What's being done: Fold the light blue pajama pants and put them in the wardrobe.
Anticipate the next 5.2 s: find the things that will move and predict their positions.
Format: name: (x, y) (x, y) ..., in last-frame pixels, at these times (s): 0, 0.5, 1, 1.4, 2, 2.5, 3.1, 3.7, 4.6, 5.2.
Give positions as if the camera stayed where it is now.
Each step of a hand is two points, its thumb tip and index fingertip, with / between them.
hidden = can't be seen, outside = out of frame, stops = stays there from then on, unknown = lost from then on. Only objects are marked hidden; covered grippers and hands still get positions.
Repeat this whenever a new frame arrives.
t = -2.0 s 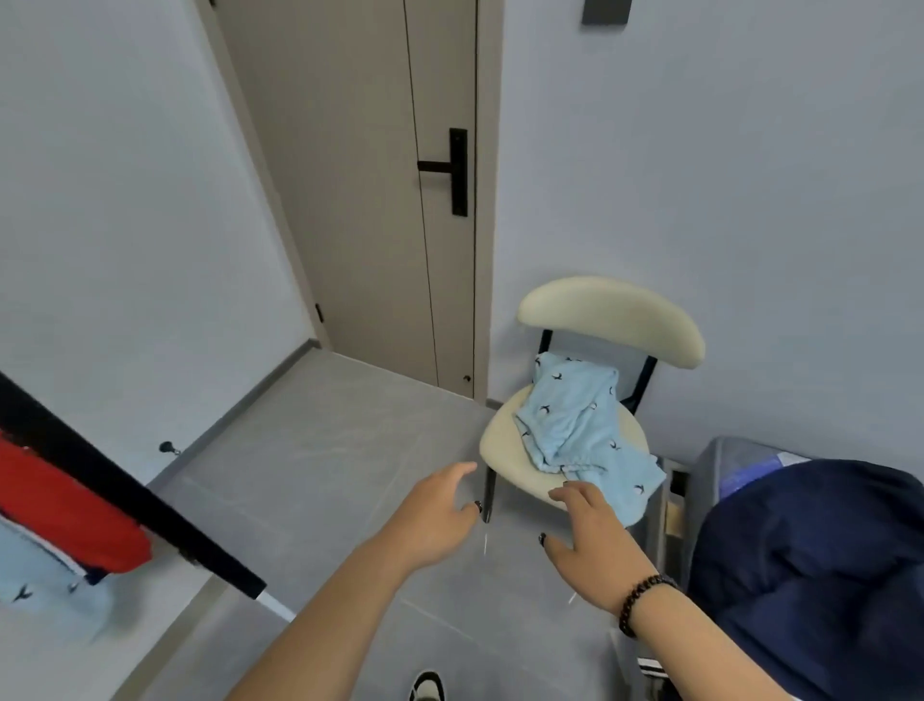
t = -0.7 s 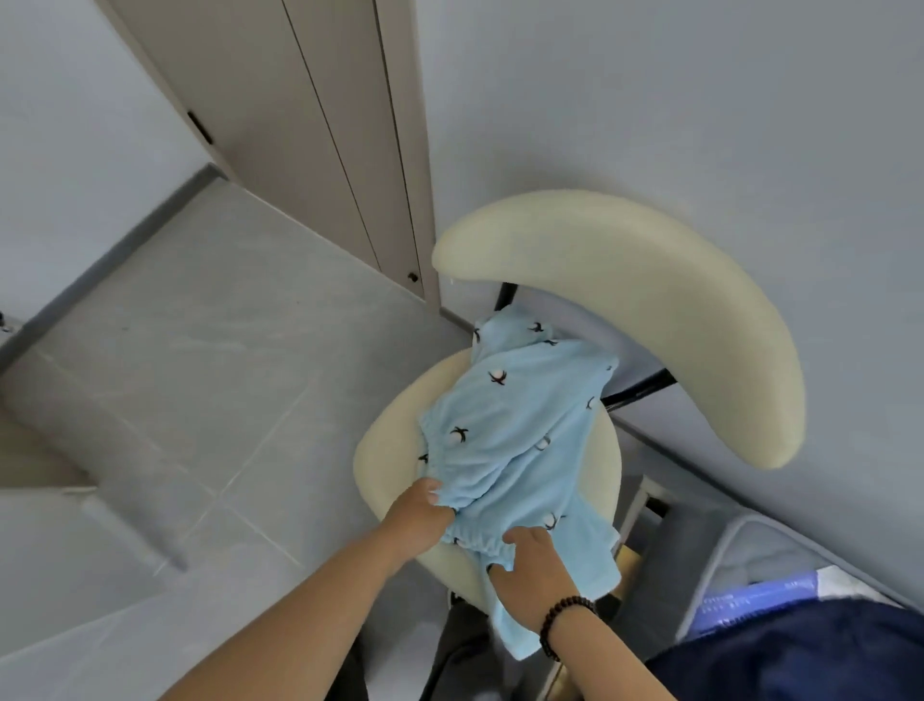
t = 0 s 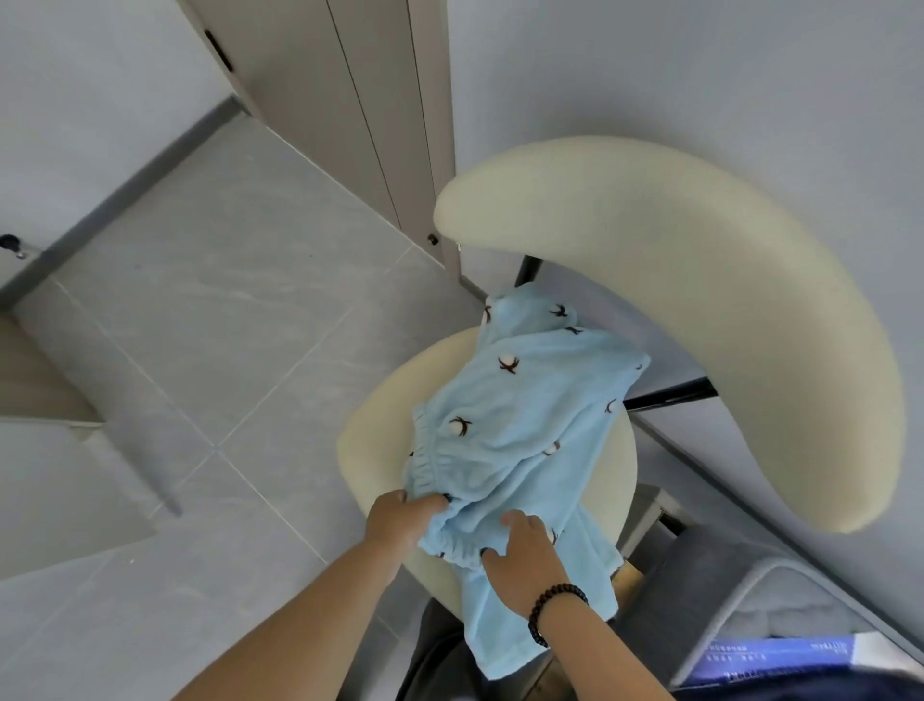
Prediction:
light blue pajama pants: (517, 441) (495, 433) (180, 606) outside outside hidden hidden hidden hidden hidden
left hand: (455, 501)/(425, 511) (342, 459)/(333, 413) unknown
right hand: (490, 545)/(497, 517) (426, 554)/(437, 513) outside unknown

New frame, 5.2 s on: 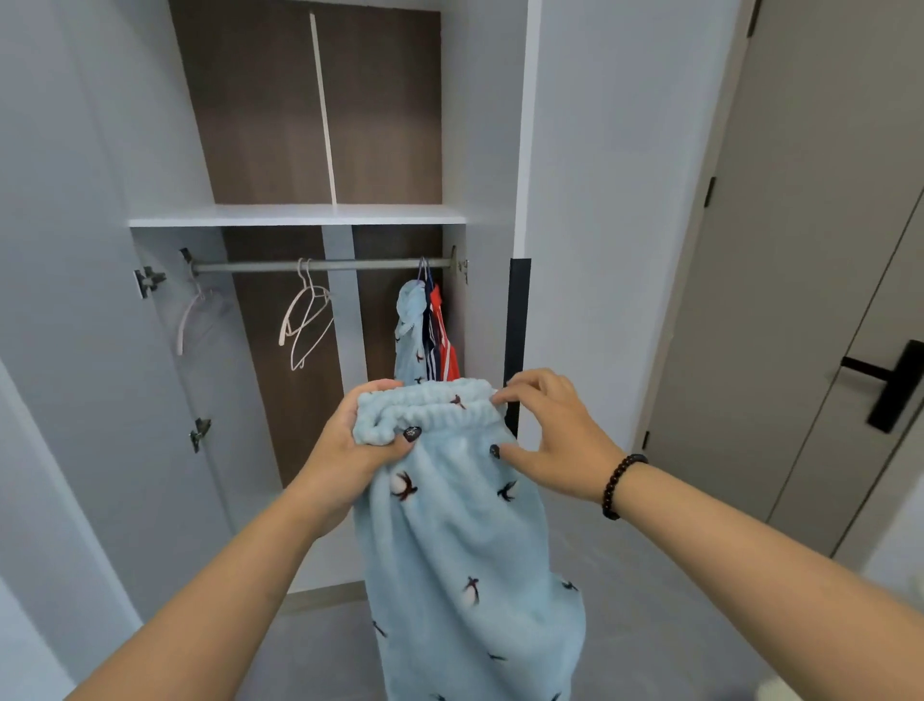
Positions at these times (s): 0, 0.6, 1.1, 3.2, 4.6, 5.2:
light blue pajama pants: (465, 549) (381, 555) (296, 579) outside outside outside
left hand: (412, 445)/(406, 389) (338, 465)/(344, 413) (280, 504)/(283, 451) outside outside outside
right hand: (495, 446)/(489, 402) (459, 417)/(451, 416) (362, 516)/(359, 482) unknown

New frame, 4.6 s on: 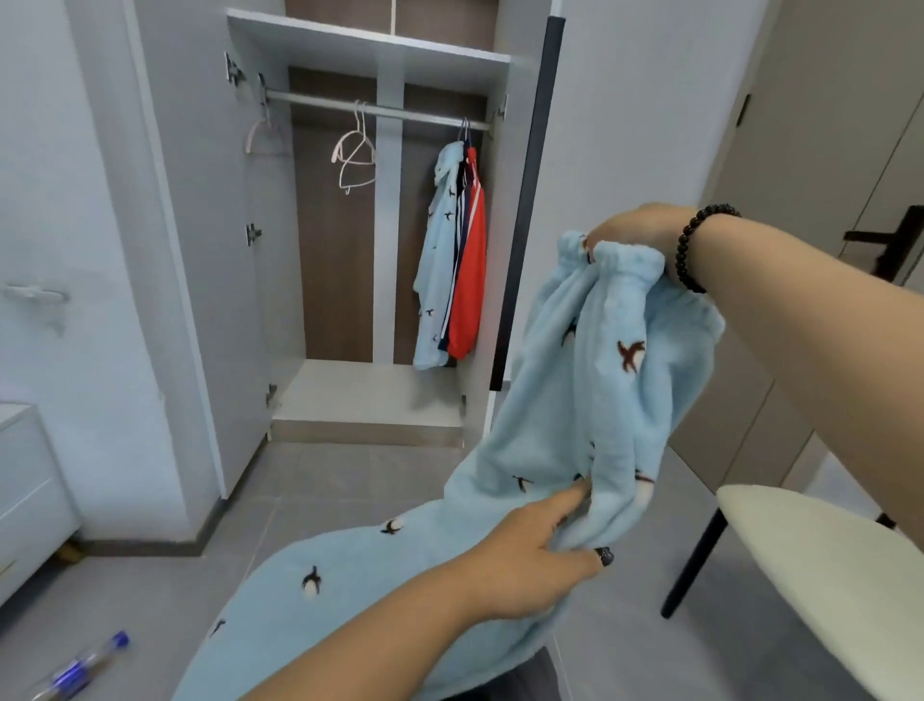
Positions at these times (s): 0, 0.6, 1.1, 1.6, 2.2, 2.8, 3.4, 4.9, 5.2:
light blue pajama pants: (520, 470) (339, 601) (286, 632) (302, 602) (286, 611) (305, 572) (431, 518) (391, 574) (408, 575)
left hand: (602, 551)/(615, 477) (278, 580)/(274, 538) (235, 618)/(250, 611) (247, 642)/(255, 641) (187, 641)/(175, 678) (245, 454)/(250, 456) (400, 437)/(376, 446) (367, 508)/(389, 501) (362, 503)/(407, 501)
right hand: (586, 248)/(590, 257) (299, 442)/(327, 435) (238, 528)/(265, 502) (217, 547)/(244, 504) (253, 540)/(274, 505) (387, 460)/(396, 470) (475, 423)/(485, 423) (402, 519)/(400, 493) (381, 501)/(388, 486)

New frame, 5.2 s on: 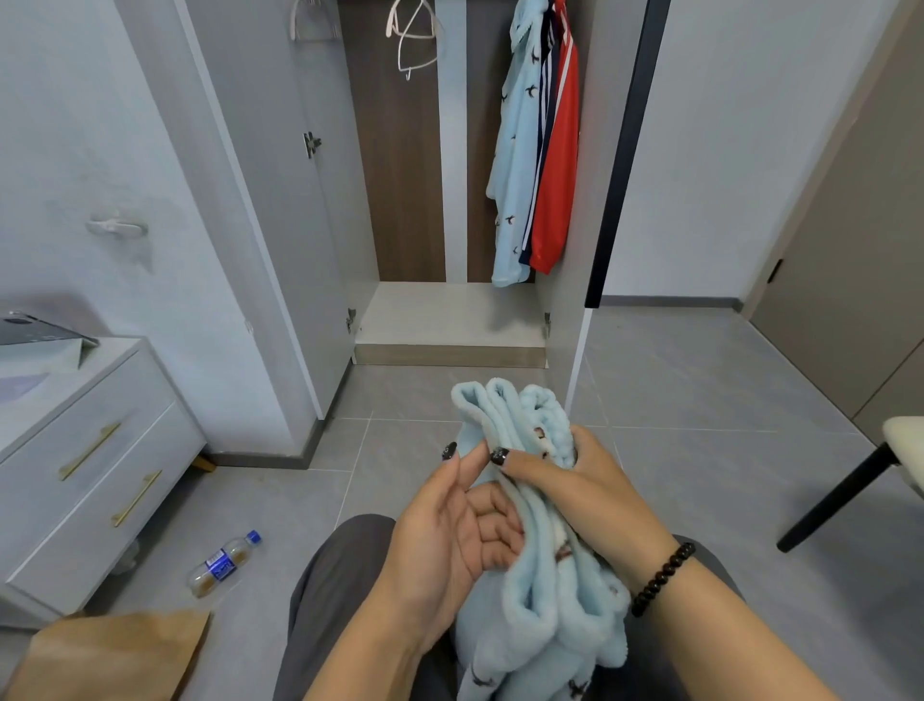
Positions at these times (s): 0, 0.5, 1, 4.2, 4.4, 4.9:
light blue pajama pants: (537, 549) (512, 515) (418, 319) (312, 563) (377, 551) (469, 540)
left hand: (473, 460)/(521, 452) (483, 471)/(483, 433) (414, 359)/(364, 316) (192, 456)/(195, 465) (329, 417)/(325, 420) (486, 532)/(495, 491)
right hand: (496, 458)/(504, 440) (512, 410)/(518, 408) (417, 168)/(429, 180) (381, 575)/(400, 513) (432, 487)/(427, 503) (517, 473)/(493, 495)

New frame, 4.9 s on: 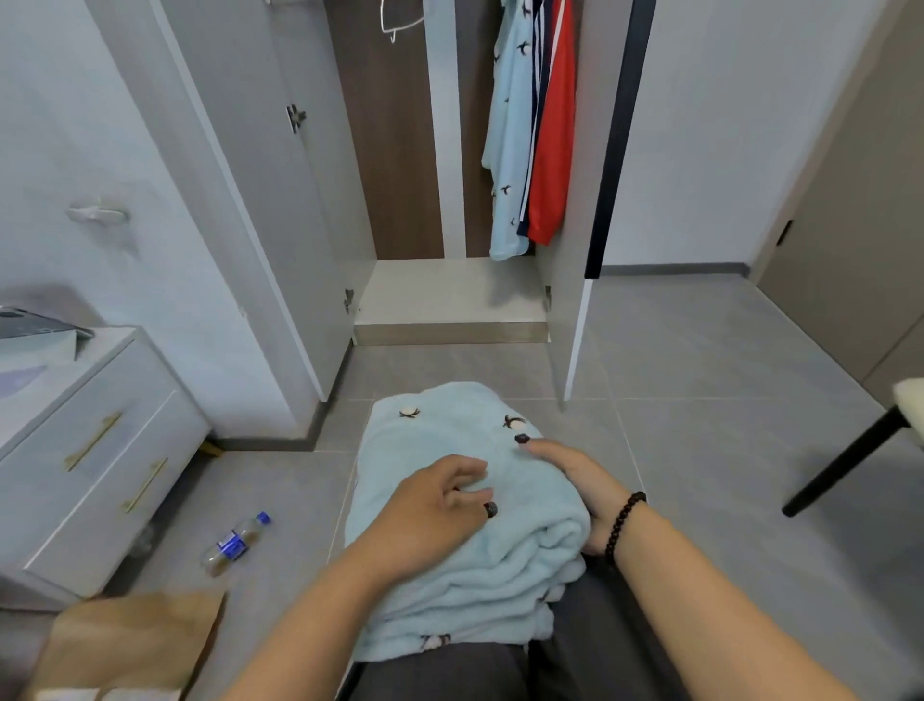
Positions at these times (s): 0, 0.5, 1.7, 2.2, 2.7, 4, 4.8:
light blue pajama pants: (465, 520) (479, 514) (412, 523) (412, 530) (444, 466) outside outside
left hand: (481, 512)/(490, 471) (486, 490)/(477, 438) (365, 448)/(337, 436) (329, 519)/(344, 513) (368, 444)/(390, 457) outside outside
right hand: (511, 452)/(489, 474) (553, 500)/(554, 455) (425, 419)/(454, 400) unknown

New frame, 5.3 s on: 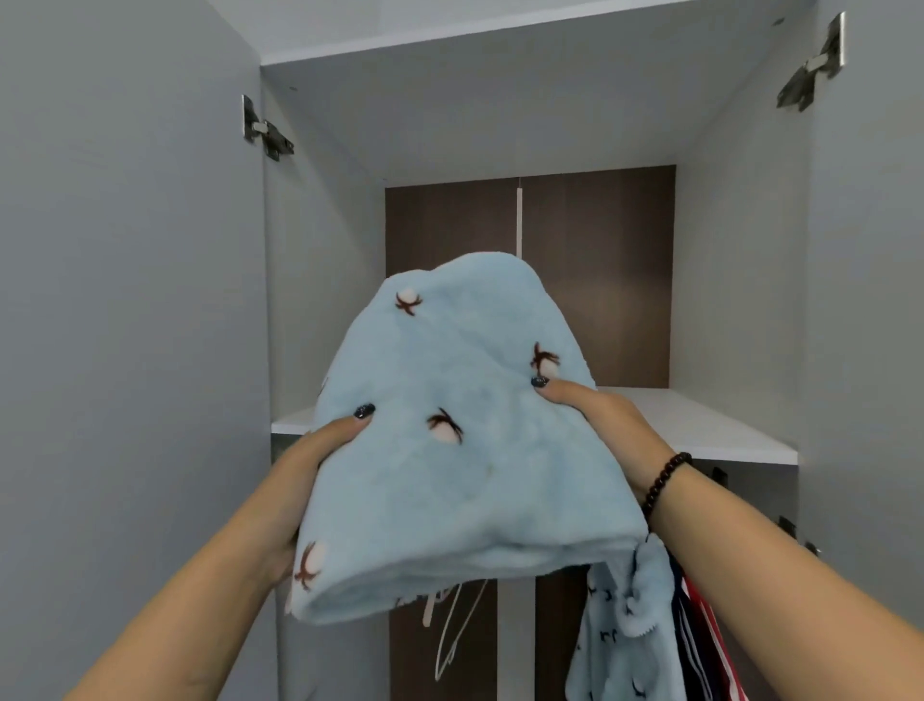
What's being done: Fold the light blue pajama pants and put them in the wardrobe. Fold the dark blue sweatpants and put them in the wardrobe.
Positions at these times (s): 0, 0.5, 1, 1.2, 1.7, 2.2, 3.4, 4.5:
light blue pajama pants: (462, 441) (389, 365) (365, 385) (369, 387) (364, 387) (360, 383) (360, 383) hidden
right hand: (530, 393)/(524, 400) (436, 347)/(433, 353) (395, 355)/(400, 362) (390, 348)/(404, 316) (386, 361)/(389, 371) (396, 432)/(412, 384) outside unknown

